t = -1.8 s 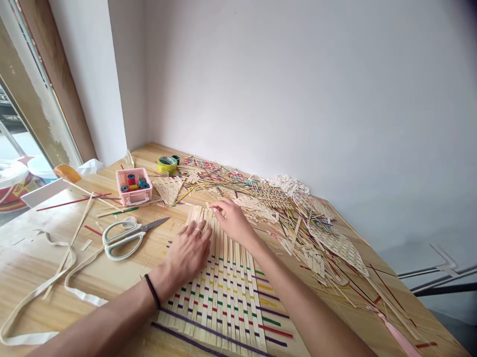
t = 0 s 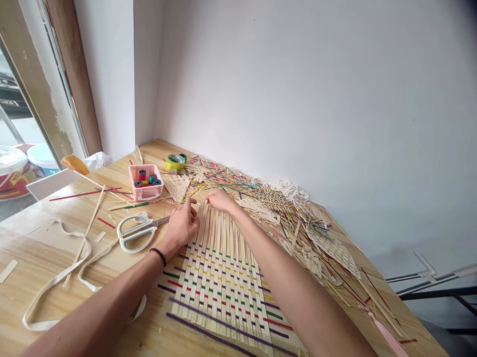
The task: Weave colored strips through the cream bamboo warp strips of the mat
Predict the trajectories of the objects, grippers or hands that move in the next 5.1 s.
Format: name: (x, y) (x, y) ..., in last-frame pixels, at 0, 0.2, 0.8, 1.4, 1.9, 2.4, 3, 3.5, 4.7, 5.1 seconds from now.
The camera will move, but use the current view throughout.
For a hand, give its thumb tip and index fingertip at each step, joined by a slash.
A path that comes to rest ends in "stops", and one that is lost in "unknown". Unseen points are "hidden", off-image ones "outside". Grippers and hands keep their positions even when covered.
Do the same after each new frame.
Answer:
left hand: (193, 218)/(197, 206) (193, 218)/(199, 214) (195, 214)/(198, 221) (200, 220)/(197, 219) (202, 220)/(197, 218) (203, 220)/(198, 217) (201, 219)/(198, 212) (201, 218)/(200, 208) (200, 211)/(200, 202) (196, 207)/(197, 201)
right hand: (200, 198)/(203, 199) (199, 197)/(201, 201) (199, 202)/(204, 196) (259, 223)/(256, 223) (265, 235)/(265, 237) (262, 230)/(261, 233) (258, 228)/(258, 229) (255, 227)/(253, 227) (267, 231)/(266, 231) (266, 228)/(267, 231)

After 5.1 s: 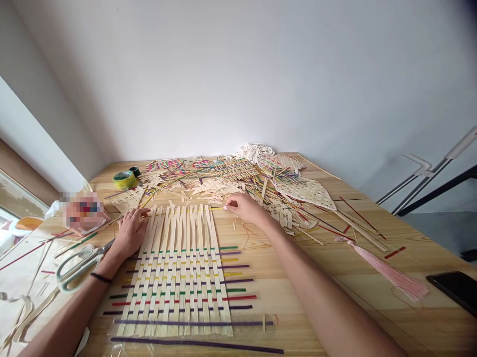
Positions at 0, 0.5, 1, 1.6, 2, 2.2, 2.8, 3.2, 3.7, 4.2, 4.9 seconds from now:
thin yellow bamboo strip: (185, 208) (182, 209) (182, 210) (182, 210) (182, 210) (182, 211) (182, 211) (183, 212) (183, 214) (182, 216) (183, 219)
right hand: (225, 207)/(226, 210) (219, 211)/(215, 210) (218, 210)/(213, 210) (218, 208)/(214, 209) (218, 210)/(213, 209) (218, 209)/(213, 208) (219, 210)/(213, 210) (217, 212)/(214, 211) (217, 213)/(214, 212) (217, 214)/(214, 214) (218, 217)/(216, 215)

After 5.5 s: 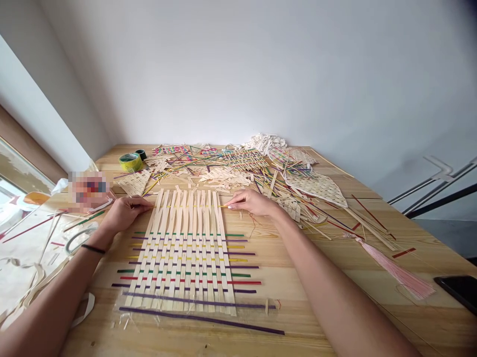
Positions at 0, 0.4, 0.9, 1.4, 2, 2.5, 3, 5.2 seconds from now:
thin yellow bamboo strip: (189, 206) (189, 207) (189, 208) (189, 208) (190, 209) (190, 209) (189, 210) (164, 222)
left hand: (153, 205)/(153, 206) (153, 207)/(152, 207) (152, 209)/(151, 210) (152, 210)/(152, 210) (155, 211)/(155, 210) (157, 211)/(155, 211) (153, 212)/(154, 212) (126, 340)/(135, 334)

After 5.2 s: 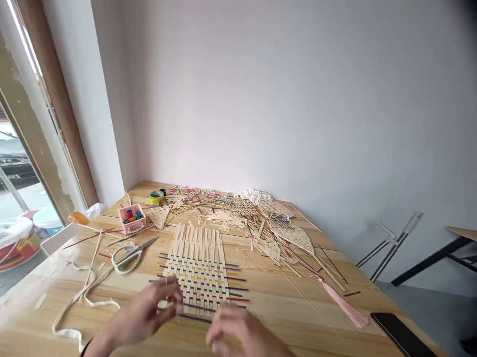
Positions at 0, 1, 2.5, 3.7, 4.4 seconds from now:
left hand: (179, 308)/(179, 311) (194, 250)/(191, 243) (192, 248)/(190, 242) (184, 247)/(180, 244) (187, 250)/(186, 246)

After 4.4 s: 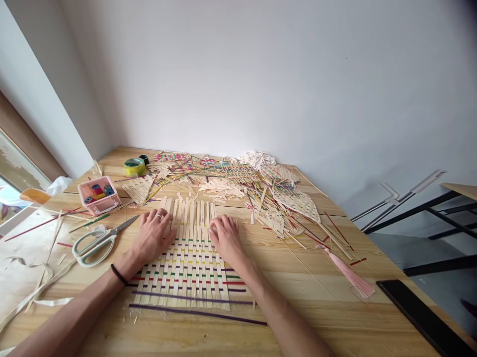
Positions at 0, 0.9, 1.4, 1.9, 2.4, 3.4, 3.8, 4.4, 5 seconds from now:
left hand: (173, 229)/(172, 224) (185, 234)/(178, 228) (186, 234)/(179, 230) (184, 234)/(178, 229) (155, 220)/(157, 226) (163, 234)/(157, 229) (163, 234)/(156, 232) (171, 238)/(172, 230) (172, 236)/(170, 233)
right hand: (213, 230)/(211, 229) (210, 229)/(211, 230) (210, 229)/(212, 233) (212, 229)/(212, 233) (212, 228)/(212, 232) (211, 239)/(212, 234) stops

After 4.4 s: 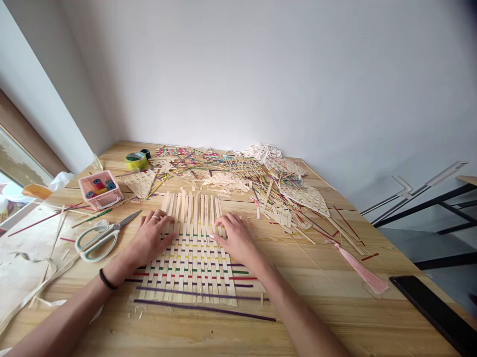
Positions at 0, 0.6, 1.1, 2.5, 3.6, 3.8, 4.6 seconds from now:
left hand: (174, 232)/(175, 224) (175, 230)/(173, 228) (175, 231)/(172, 229) (186, 239)/(189, 227) (196, 235)/(192, 230) (196, 235)/(191, 230) (199, 236)/(193, 229)

